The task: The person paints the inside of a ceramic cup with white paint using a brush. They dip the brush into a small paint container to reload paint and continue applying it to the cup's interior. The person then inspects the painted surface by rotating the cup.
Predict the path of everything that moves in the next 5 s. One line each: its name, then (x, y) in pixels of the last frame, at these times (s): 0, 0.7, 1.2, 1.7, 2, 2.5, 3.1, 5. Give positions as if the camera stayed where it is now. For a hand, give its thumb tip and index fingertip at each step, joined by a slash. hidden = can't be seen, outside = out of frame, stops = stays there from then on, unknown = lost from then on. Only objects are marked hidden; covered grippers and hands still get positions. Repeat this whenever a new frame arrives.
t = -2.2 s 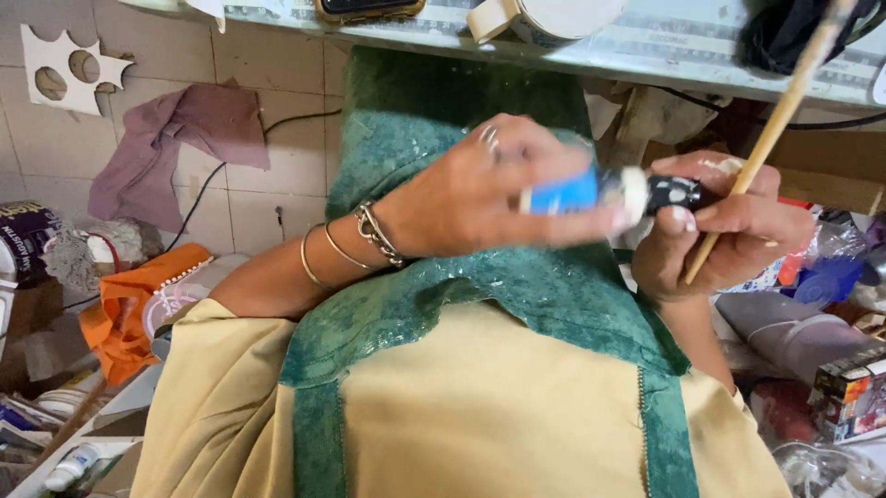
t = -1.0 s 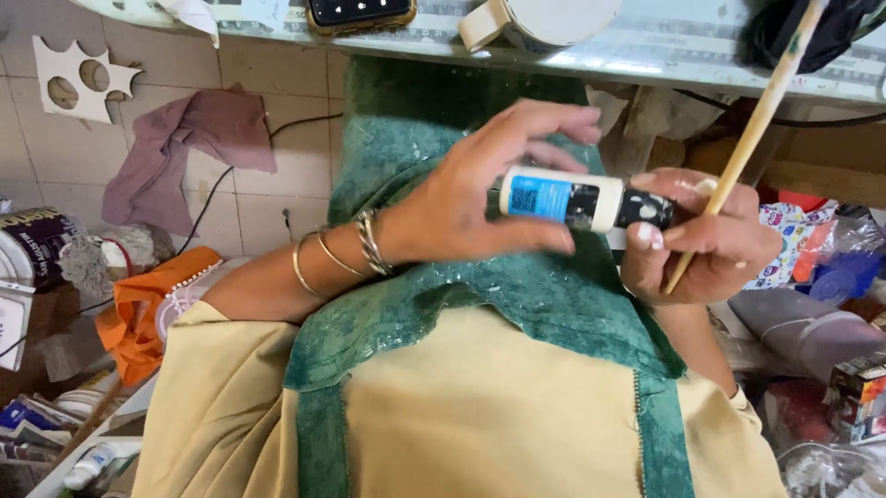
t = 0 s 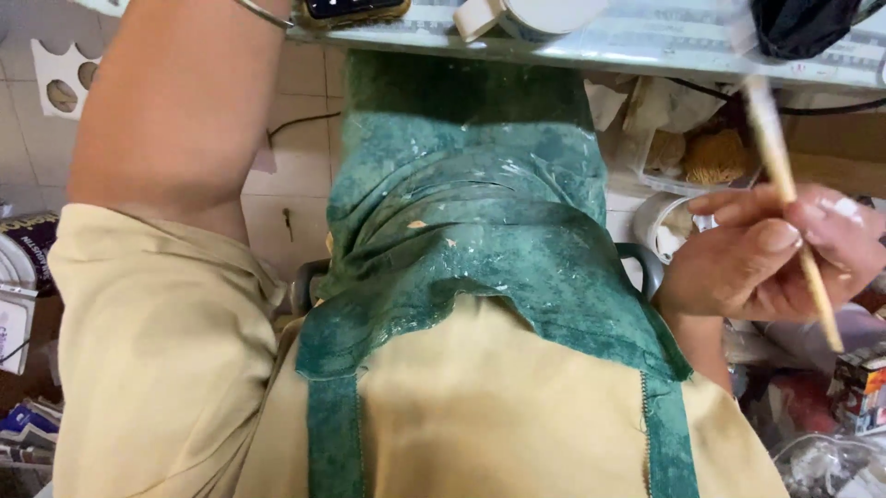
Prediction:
ceramic cup with blue leaf pattern: (551, 10) (546, 23) (563, 66) (563, 122) (559, 143) (558, 152) (558, 153) (552, 144)
wooden paintbrush: (786, 191) (819, 150) (775, 217) (728, 264) (686, 280) (676, 287) (671, 299) (725, 247)
left hand: (519, 87)/(532, 37) (495, 50)/(464, 35) (498, 103)/(491, 122) (466, 129)/(448, 157) (470, 150)/(457, 167) (469, 152)/(459, 171) (469, 154)/(458, 174) (459, 154)/(447, 171)
right hand: (796, 227)/(810, 209) (841, 227)/(845, 188) (848, 303)/(828, 273) (818, 329)/(767, 301) (724, 313)/(703, 337) (700, 320)/(656, 300) (698, 331)/(747, 360) (778, 272)/(699, 281)

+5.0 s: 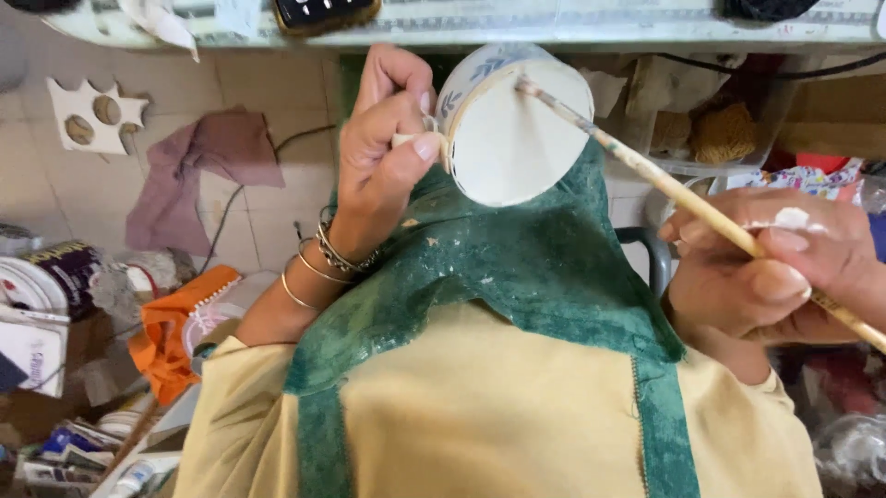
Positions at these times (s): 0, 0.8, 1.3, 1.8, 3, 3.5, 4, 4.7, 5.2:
ceramic cup with blue leaf pattern: (516, 125) (501, 110) (507, 119) (498, 111) (498, 106) (489, 101) (511, 90) (520, 101) (503, 90)
wooden paintbrush: (713, 217) (720, 257) (726, 207) (708, 223) (664, 270) (715, 247) (772, 153) (713, 129) (786, 135)
left hand: (429, 143)/(423, 163) (416, 131)/(412, 158) (415, 137)/(413, 162) (412, 134)/(408, 160) (404, 127)/(401, 151) (396, 130)/(392, 155) (441, 141)/(446, 162) (450, 147)/(447, 166) (426, 137)/(436, 159)
right hand: (767, 237)/(692, 255) (733, 299)/(815, 308) (769, 238)/(742, 241) (733, 236)/(686, 230) (695, 291)/(723, 320) (764, 291)/(777, 288) (728, 174)/(731, 97) (606, 183)/(588, 198) (807, 213)/(828, 171)

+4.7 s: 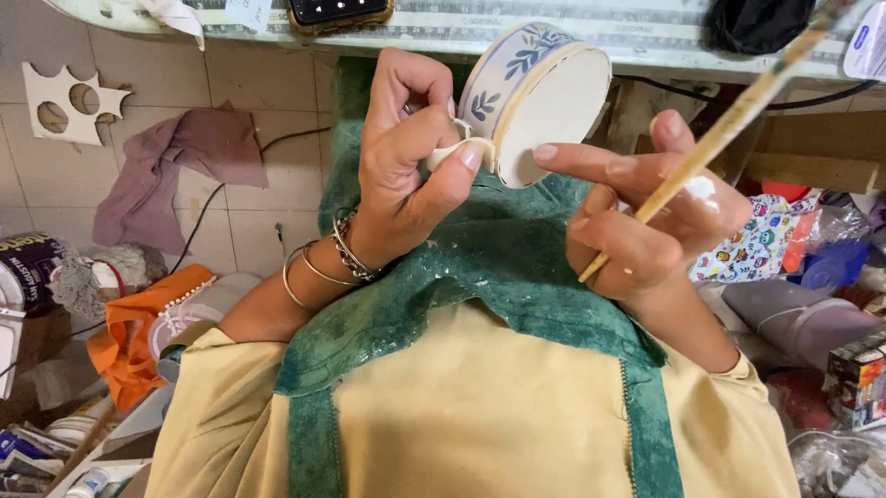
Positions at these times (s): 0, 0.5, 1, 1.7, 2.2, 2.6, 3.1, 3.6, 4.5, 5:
ceramic cup with blue leaf pattern: (536, 104) (520, 92) (523, 84) (517, 76) (518, 89) (529, 80) (532, 83) (534, 106) (541, 102) (532, 90)
wooden paintbrush: (713, 141) (780, 149) (710, 178) (713, 217) (779, 163) (769, 171) (705, 261) (753, 144) (704, 95) (751, 125)
left hand: (467, 144)/(459, 164) (445, 133)/(449, 156) (444, 127)/(435, 153) (429, 121)/(416, 147) (432, 129)/(420, 154) (466, 153)/(435, 171) (476, 160)/(441, 175) (462, 174)/(441, 185) (458, 173)/(433, 186) (451, 164)/(426, 176)
right hand: (611, 188)/(591, 203) (797, 223)/(818, 184) (767, 213)/(767, 210) (782, 226)/(770, 235) (864, 224)/(824, 193) (848, 228)/(822, 220) (745, 289)/(695, 279) (858, 152)/(855, 152) (796, 84)/(775, 103) (844, 135)/(800, 154)

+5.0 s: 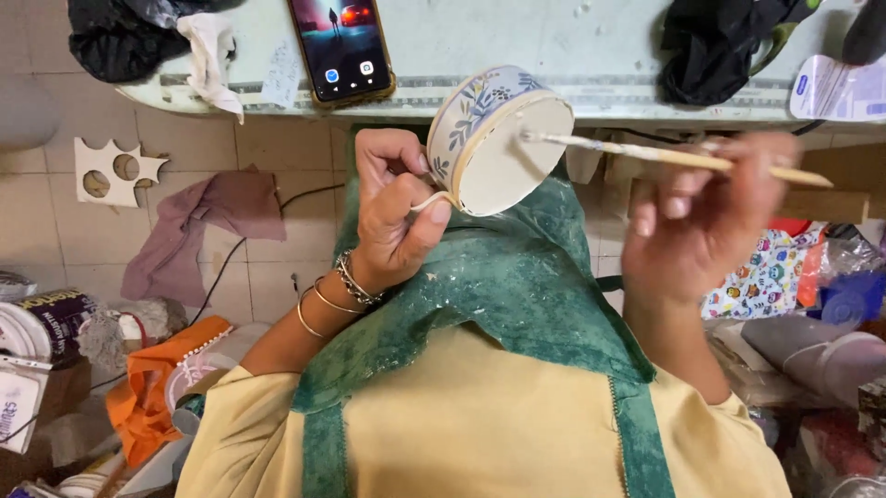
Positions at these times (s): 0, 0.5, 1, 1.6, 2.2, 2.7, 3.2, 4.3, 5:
ceramic cup with blue leaf pattern: (500, 140) (501, 131) (506, 130) (504, 127) (495, 126) (501, 133) (516, 141) (448, 151) (444, 103)
wooden paintbrush: (678, 158) (669, 216) (671, 212) (662, 244) (690, 263) (716, 240) (720, 232) hidden hidden
left hand: (437, 199)/(420, 212) (439, 194)/(423, 208) (441, 196)/(427, 207) (436, 188)/(419, 202) (425, 188)/(409, 199) (430, 190)/(410, 206) (454, 196)/(432, 206) (391, 177)/(375, 198) (396, 151)/(387, 170)
right hand: (748, 161)/(721, 178) (713, 254)/(721, 243) (715, 247)/(726, 236) (707, 252)/(703, 262) (746, 292)/(730, 290) (769, 260)/(761, 255) (753, 275)/(745, 262) unknown

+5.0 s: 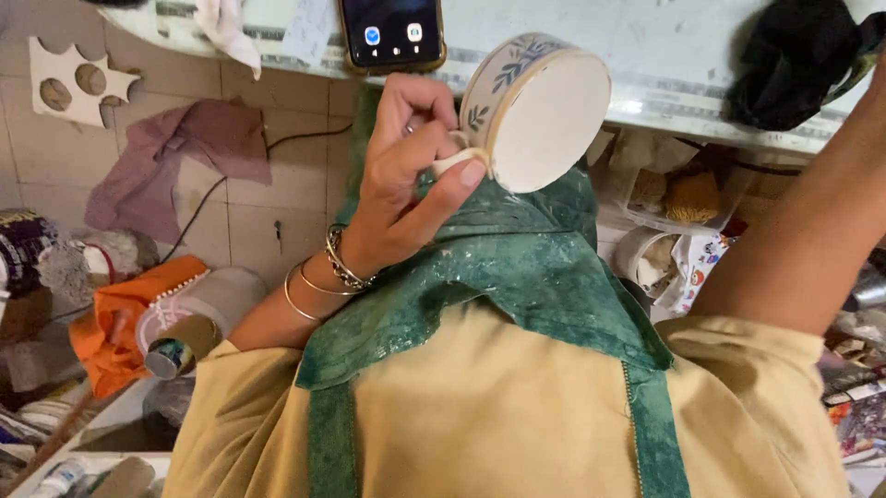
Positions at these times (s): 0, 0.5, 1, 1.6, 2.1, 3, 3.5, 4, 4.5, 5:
ceramic cup with blue leaf pattern: (536, 112) (551, 118) (562, 133) (572, 138) (577, 143) (584, 149) (586, 151) (603, 197) (601, 193) (607, 187)
left hand: (470, 161)/(449, 175) (531, 184)/(503, 199) (548, 211)/(513, 235) (550, 215)/(515, 238) (550, 220)/(508, 244) (551, 224)/(514, 246) (553, 225)/(520, 242) (530, 224)/(500, 226) (544, 245)/(497, 234) (552, 257)/(504, 247)

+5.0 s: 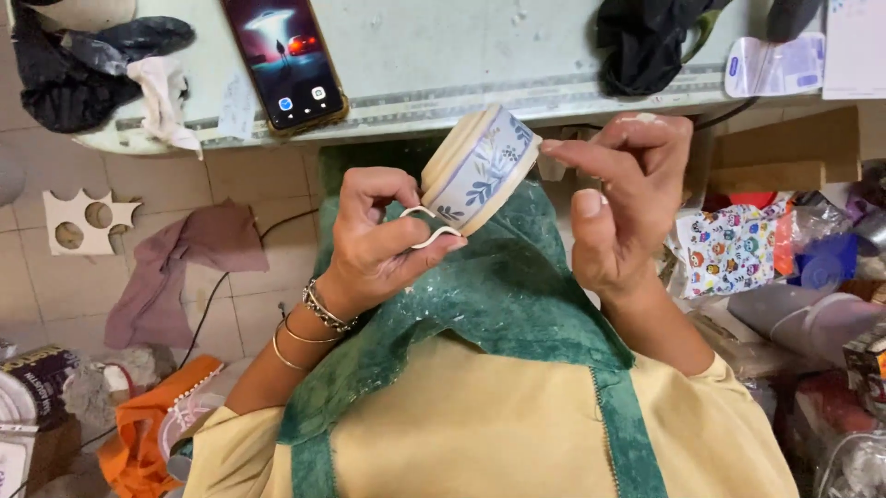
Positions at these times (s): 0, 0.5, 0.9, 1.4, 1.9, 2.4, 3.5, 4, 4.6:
ceramic cup with blue leaf pattern: (480, 169) (480, 159) (467, 142) (498, 160) (527, 137) (551, 132) (537, 143) stops
left hand: (455, 239)/(414, 241) (456, 232)/(422, 235) (449, 212)/(417, 214) (439, 207)/(437, 205) (462, 146)/(443, 140) (467, 173)/(446, 126) (488, 225)/(486, 205) (482, 232)/(489, 220) (476, 227)/(492, 229)
right hand: (595, 190)/(553, 143) (593, 210)/(572, 150) (606, 191)/(602, 187) (509, 266)/(573, 80) (485, 201)/(627, 73) (532, 215)/(649, 65) (515, 214)/(640, 113) (511, 214)/(637, 120) (498, 211)/(627, 137)

